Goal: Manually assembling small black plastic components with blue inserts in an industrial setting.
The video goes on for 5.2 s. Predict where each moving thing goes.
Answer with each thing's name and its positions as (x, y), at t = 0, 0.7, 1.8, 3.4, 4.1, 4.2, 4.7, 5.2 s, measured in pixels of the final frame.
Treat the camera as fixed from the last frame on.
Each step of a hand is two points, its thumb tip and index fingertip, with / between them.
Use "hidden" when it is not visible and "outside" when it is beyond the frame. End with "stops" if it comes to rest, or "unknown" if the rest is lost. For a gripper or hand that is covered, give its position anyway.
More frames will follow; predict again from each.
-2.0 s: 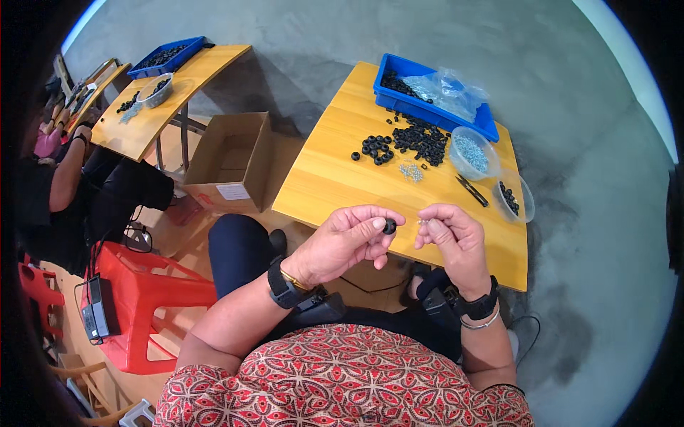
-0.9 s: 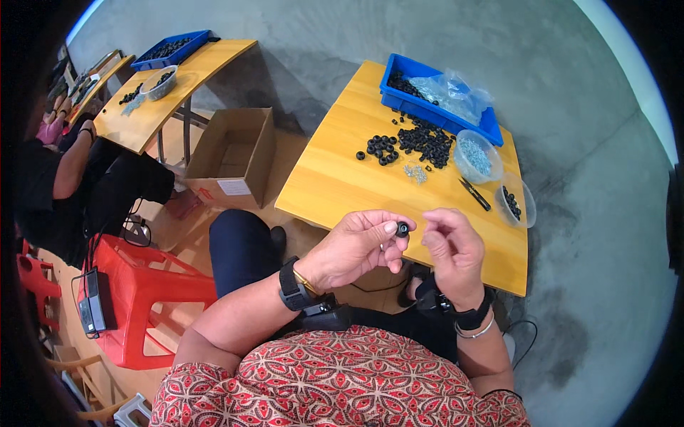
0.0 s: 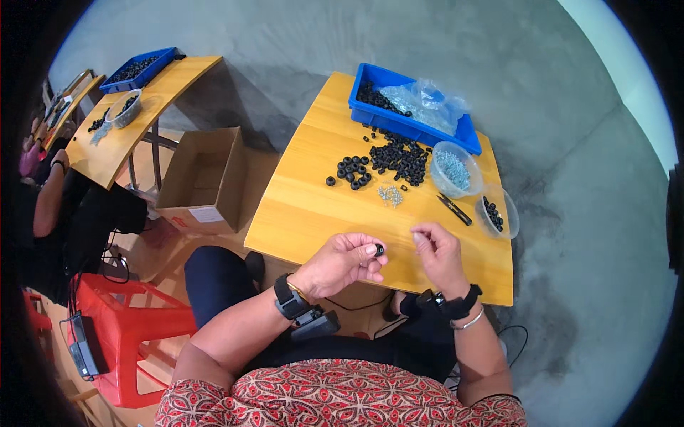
black round plastic cap: (378, 250) (371, 244) (371, 238) (380, 244) (368, 233) stops
left hand: (372, 246)/(384, 248) (365, 240)/(378, 242) (364, 235)/(380, 236) (371, 241)/(384, 242) (362, 230)/(376, 229) stops
right hand: (416, 236)/(415, 232) (406, 210)/(408, 208) (414, 188)/(412, 183) (402, 181)/(406, 178) (388, 234)/(380, 221) (389, 234)/(380, 222) (396, 228)/(393, 219) (392, 236)/(391, 224)

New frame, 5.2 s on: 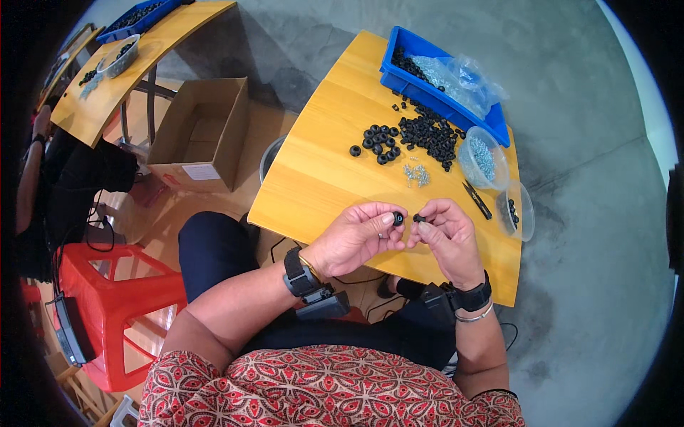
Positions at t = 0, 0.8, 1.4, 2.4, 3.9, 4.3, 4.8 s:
black round plastic cap: (398, 219) (399, 220) (401, 225) (403, 225) (404, 227) (408, 232) (407, 232)
small black plastic plug: (418, 218) (409, 221) (406, 229) (409, 228) hidden hidden hidden
left hand: (388, 215)/(406, 214) (391, 217)/(406, 215) (395, 222)/(409, 218) (396, 223)/(405, 220) (400, 228)/(410, 219) stops
right hand: (422, 227)/(422, 213) (412, 227)/(415, 222) (408, 232)/(411, 227) (411, 231)/(415, 232) (405, 238)/(410, 244) (406, 238)/(410, 233) (403, 237)/(401, 222)

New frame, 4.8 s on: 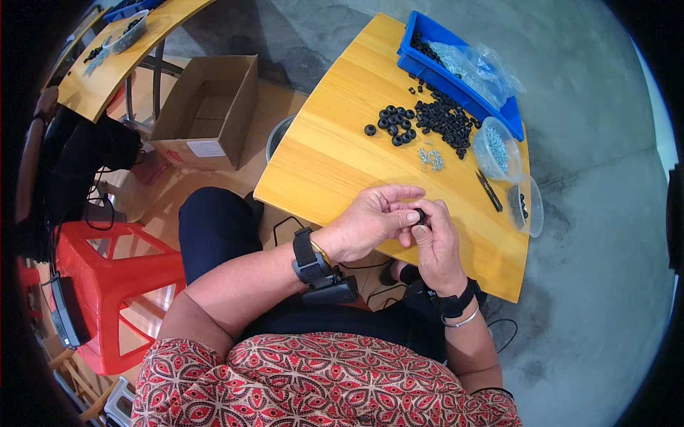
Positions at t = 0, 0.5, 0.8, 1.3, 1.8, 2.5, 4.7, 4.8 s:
black round plastic cap: (420, 217) (418, 219) (419, 217) (415, 234) (412, 238) (424, 226) hidden hidden
small black plastic plug: hidden hidden hidden (417, 243) (414, 246) (428, 228) hidden hidden
left hand: (415, 216)/(424, 195) (415, 216)/(429, 202) (416, 216)/(425, 193) (434, 285)/(444, 205) (436, 273)/(439, 225) (418, 217)/(429, 216) (405, 204)/(419, 211) (403, 201)/(418, 209)
right hand: (416, 222)/(415, 206) (409, 230)/(410, 209) (410, 226)/(412, 207) (399, 249)/(407, 219) (397, 250)/(401, 228) (425, 231)/(421, 207) (508, 189)/(508, 186) (498, 185)/(498, 182)

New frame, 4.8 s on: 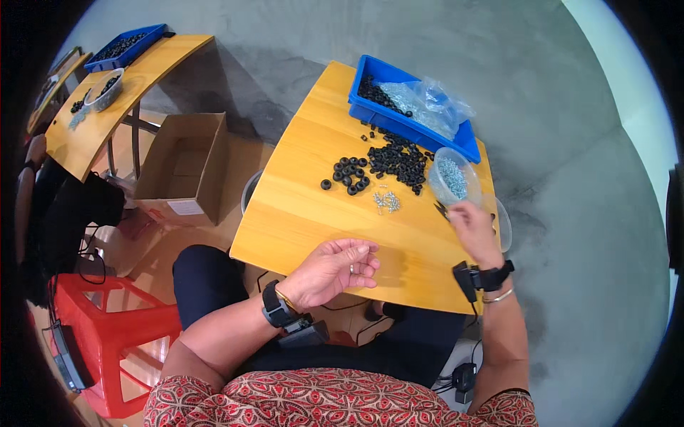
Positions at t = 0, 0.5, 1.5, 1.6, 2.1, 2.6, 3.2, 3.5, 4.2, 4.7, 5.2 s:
black round plastic cap: (352, 190) (352, 190) (352, 190) (352, 190) (357, 191) (361, 249) (355, 249) (350, 246) (357, 250) stops
left hand: (361, 246)/(377, 250) (352, 241)/(371, 246) (353, 239)/(372, 242) (352, 242)/(371, 245) (352, 245)/(373, 248) (348, 238)/(365, 244) (345, 237)/(365, 243) (344, 237)/(365, 239) (350, 243)/(367, 250) (348, 243)/(365, 247) (348, 241)/(364, 241)
right hand: (456, 212)/(456, 209) (389, 177)/(385, 171) (392, 202)/(386, 204) (388, 199)/(381, 201) (364, 197)/(362, 188) (371, 250)/(366, 241) (394, 249)/(388, 248) (395, 251)/(388, 251) (409, 190)/(410, 188) (390, 186)/(391, 182) (372, 245)/(366, 240)

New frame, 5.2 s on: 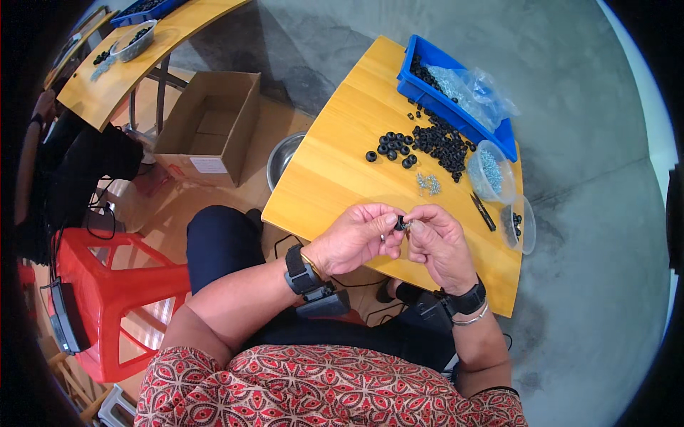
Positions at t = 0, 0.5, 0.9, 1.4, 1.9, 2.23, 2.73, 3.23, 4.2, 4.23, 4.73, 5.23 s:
small black plastic plug: hidden hidden (435, 227) (429, 229) (420, 226) (416, 221) (414, 224) (427, 224) (415, 233) (414, 235) stops
right hand: (417, 224)/(410, 219) (412, 225)/(409, 214) (434, 217)/(429, 212) (444, 221)/(421, 217) (419, 231)/(412, 216) (417, 226)/(412, 211) (413, 225)/(409, 212) (427, 228)/(418, 213) (415, 239)/(423, 232) (415, 240)/(423, 233) (411, 238)/(418, 234) (409, 241)/(418, 240)

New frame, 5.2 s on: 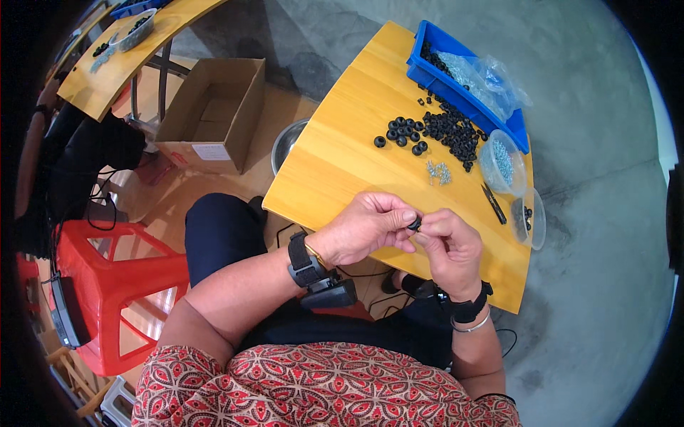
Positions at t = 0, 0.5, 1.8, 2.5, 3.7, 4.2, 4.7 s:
left hand: (410, 210)/(418, 219) (411, 213)/(420, 218) (412, 222)/(422, 216) (413, 225)/(420, 205) (412, 215)/(424, 213) (414, 217)/(425, 211) (414, 225)/(422, 216)
right hand: (418, 233)/(428, 232) (414, 235)/(430, 233) (415, 237)/(426, 234) (408, 245)/(415, 221) (412, 236)/(412, 211) (413, 233)/(412, 212) (406, 237)/(412, 216)

